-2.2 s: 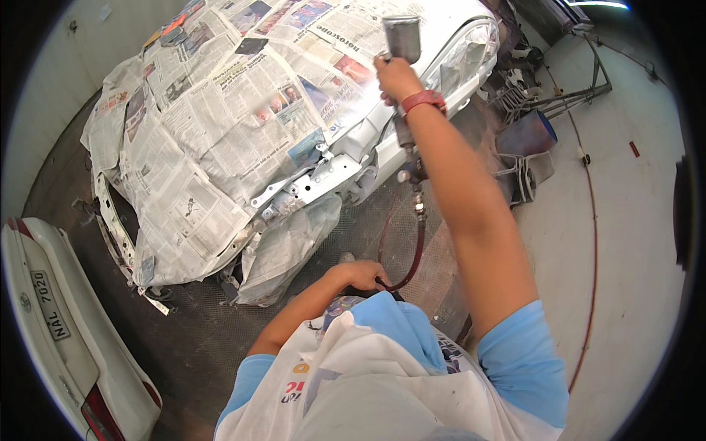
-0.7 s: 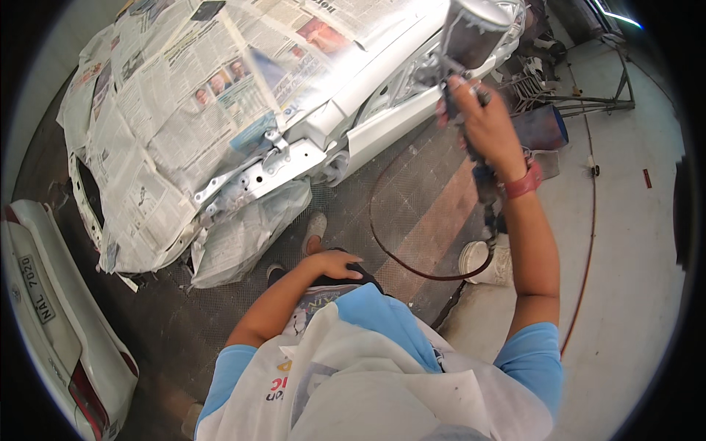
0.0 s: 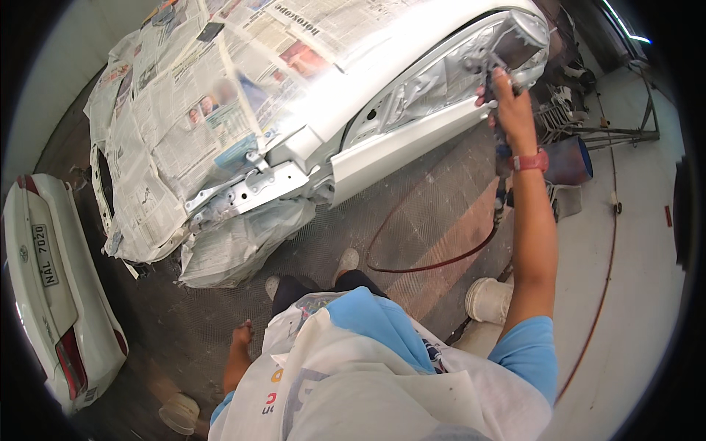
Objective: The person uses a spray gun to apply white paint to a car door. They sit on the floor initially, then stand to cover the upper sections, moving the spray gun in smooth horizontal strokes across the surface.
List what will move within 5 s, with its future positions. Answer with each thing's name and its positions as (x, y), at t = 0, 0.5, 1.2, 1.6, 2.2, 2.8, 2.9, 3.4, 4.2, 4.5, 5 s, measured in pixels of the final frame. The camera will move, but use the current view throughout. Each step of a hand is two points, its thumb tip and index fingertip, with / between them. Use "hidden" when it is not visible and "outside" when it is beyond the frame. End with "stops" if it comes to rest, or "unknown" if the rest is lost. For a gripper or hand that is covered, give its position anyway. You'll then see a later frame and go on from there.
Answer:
metal paint spray gun: (502, 75) (545, 44) (386, 190) (357, 207) (416, 185) (423, 140) (438, 137) (480, 93) (561, 38) (568, 40) (562, 34)
red air hose: (425, 268) (475, 191) (377, 316) (318, 323) (334, 310) (370, 282) (372, 275) (419, 255) (475, 180) (493, 162) (497, 148)
left hand: (249, 320)/(247, 325) (298, 297)/(292, 298) (269, 310)/(266, 310) (304, 300)/(307, 297) (313, 310)/(313, 312) (355, 299)/(345, 297) (357, 296)/(346, 293) (380, 277)/(371, 274) (409, 211)/(399, 211) (433, 193)/(421, 193) (462, 187)/(450, 191)
right hand: (497, 69)/(483, 84) (537, 34)/(529, 41) (377, 204)/(373, 183) (351, 212)/(337, 212) (408, 184)/(395, 186) (413, 155)/(416, 138) (429, 151)/(435, 132) (477, 97)/(462, 88) (561, 31)/(553, 33) (567, 32)/(559, 35) (565, 23)/(556, 25)

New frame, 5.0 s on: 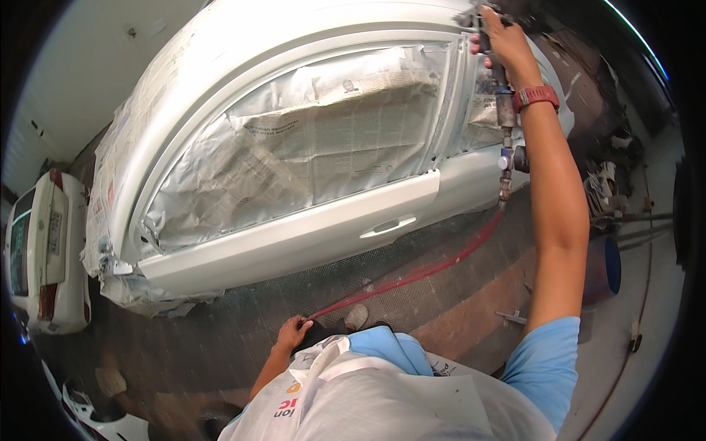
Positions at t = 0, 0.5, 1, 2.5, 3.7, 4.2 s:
metal paint spray gun: (491, 39) (233, 79) (463, 28) (512, 117) (521, 175) (469, 32)
red air hose: (414, 277) (404, 274) (435, 245) (536, 288) (556, 241) (420, 217)
left hand: (312, 322)/(304, 321) (322, 350)/(314, 348) (348, 343)/(341, 344) (441, 247)/(425, 231) (517, 221)/(478, 230) (439, 301)/(430, 300)
right hand: (482, 5)/(472, 24) (175, 59)/(199, 80) outside (516, 116)/(490, 111) (529, 195)/(512, 166) outside

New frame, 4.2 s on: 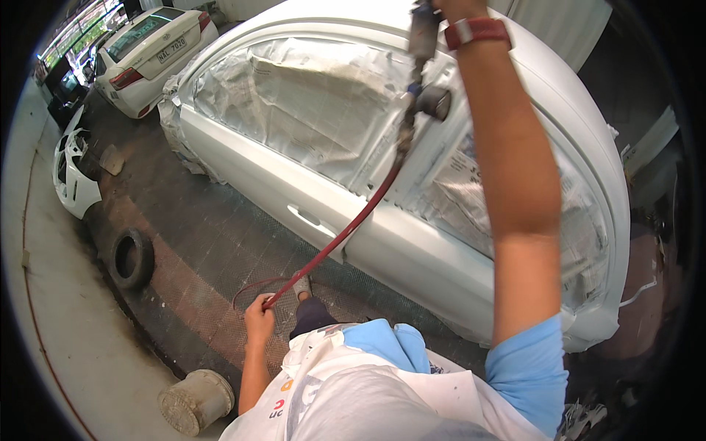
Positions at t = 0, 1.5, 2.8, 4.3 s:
metal paint spray gun: (422, 35) (219, 10) outside (543, 10)
red air hose: (340, 238) (208, 134) (313, 153) (390, 188)
left hand: (274, 305)/(272, 297) (210, 31)/(224, 24) (147, 221)/(151, 229) (149, 202)/(147, 207)

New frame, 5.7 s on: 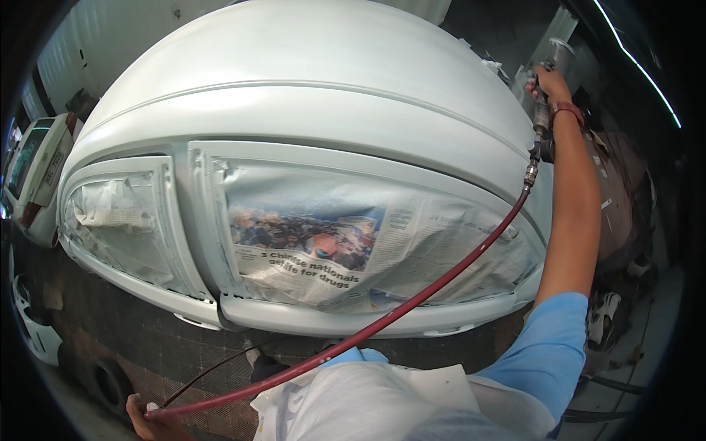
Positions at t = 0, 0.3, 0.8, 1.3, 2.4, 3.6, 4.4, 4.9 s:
metal paint spray gun: (545, 83) outside (163, 16) (114, 70) (550, 98) (309, 1) (102, 96) outside
red air hose: (375, 326) (305, 312) (155, 270) (166, 291) (367, 330) (234, 323) (184, 312) (221, 327)
left hand: (150, 399)/(137, 393) (125, 399)/(113, 396) (75, 375)/(78, 383) (83, 407)/(84, 405) (148, 404)/(148, 395) (107, 387)/(111, 389) (106, 408)/(109, 410) (108, 363)/(110, 365)
right hand: (534, 65)/(531, 74) outside (148, 9)/(153, 14) (95, 57)/(99, 64) (541, 68)/(536, 77) outside (74, 78)/(77, 84) outside

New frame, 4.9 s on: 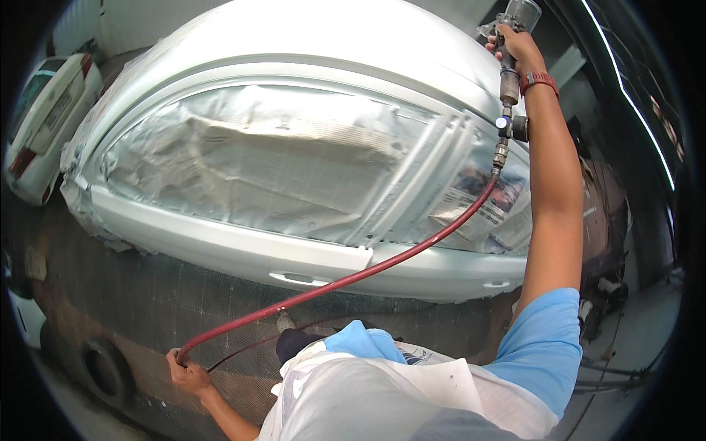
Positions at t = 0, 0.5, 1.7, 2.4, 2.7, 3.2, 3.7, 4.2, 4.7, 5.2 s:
metal paint spray gun: (509, 42) (581, 140) (533, 79) (267, 18) (337, 25) (562, 115) (594, 178) (592, 200) (538, 97) (290, 22)
red air hose: (359, 276) (446, 278) (399, 283) (275, 271) (312, 291) (414, 296) (467, 301) (466, 308) (400, 308) (309, 280)
left hand: (179, 350)/(178, 353) (293, 337)/(291, 341) (244, 359)/(244, 364) (197, 398)/(198, 399) (198, 386)/(195, 386) (257, 347)/(254, 352) (348, 340)/(344, 345) (352, 340)/(347, 344) (254, 352)/(252, 357) (212, 378)/(214, 382)
right hand: (495, 23)/(492, 31) (579, 125)/(573, 129) (525, 56)/(518, 62) outside outside (556, 96)/(551, 102) (592, 167)/(587, 169) (587, 190)/(585, 193) (532, 72)/(522, 76) outside

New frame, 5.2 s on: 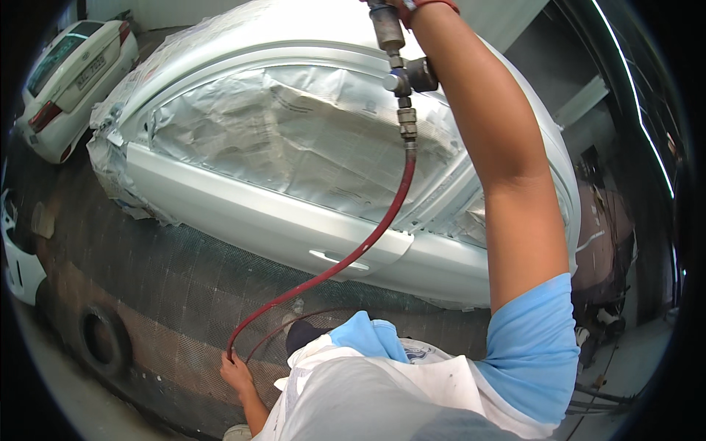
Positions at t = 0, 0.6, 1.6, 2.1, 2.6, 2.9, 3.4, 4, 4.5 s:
metal paint spray gun: (386, 24) (510, 72) (601, 251) (584, 231) (554, 181) (567, 211) (598, 255) (595, 157) (551, 123)
red air hose: (344, 262) (396, 321) (469, 325) (416, 332) (375, 324) (388, 331) (444, 330) (478, 278) (453, 273)
left hand: (231, 351)/(232, 356) (245, 332)/(242, 335) (374, 340)/(368, 343) (333, 351)/(323, 350) (304, 369)/(297, 374) (309, 359)/(300, 362) (374, 348)/(364, 350) (397, 369)/(393, 374) (376, 376)/(372, 378)
right hand: outside (504, 52)/(495, 57) (602, 242)/(598, 243) (583, 227)/(576, 228) (557, 179)/(545, 177) (567, 208)/(559, 205) (598, 250)/(591, 247) (600, 145)/(593, 148) (564, 79)/(550, 82)

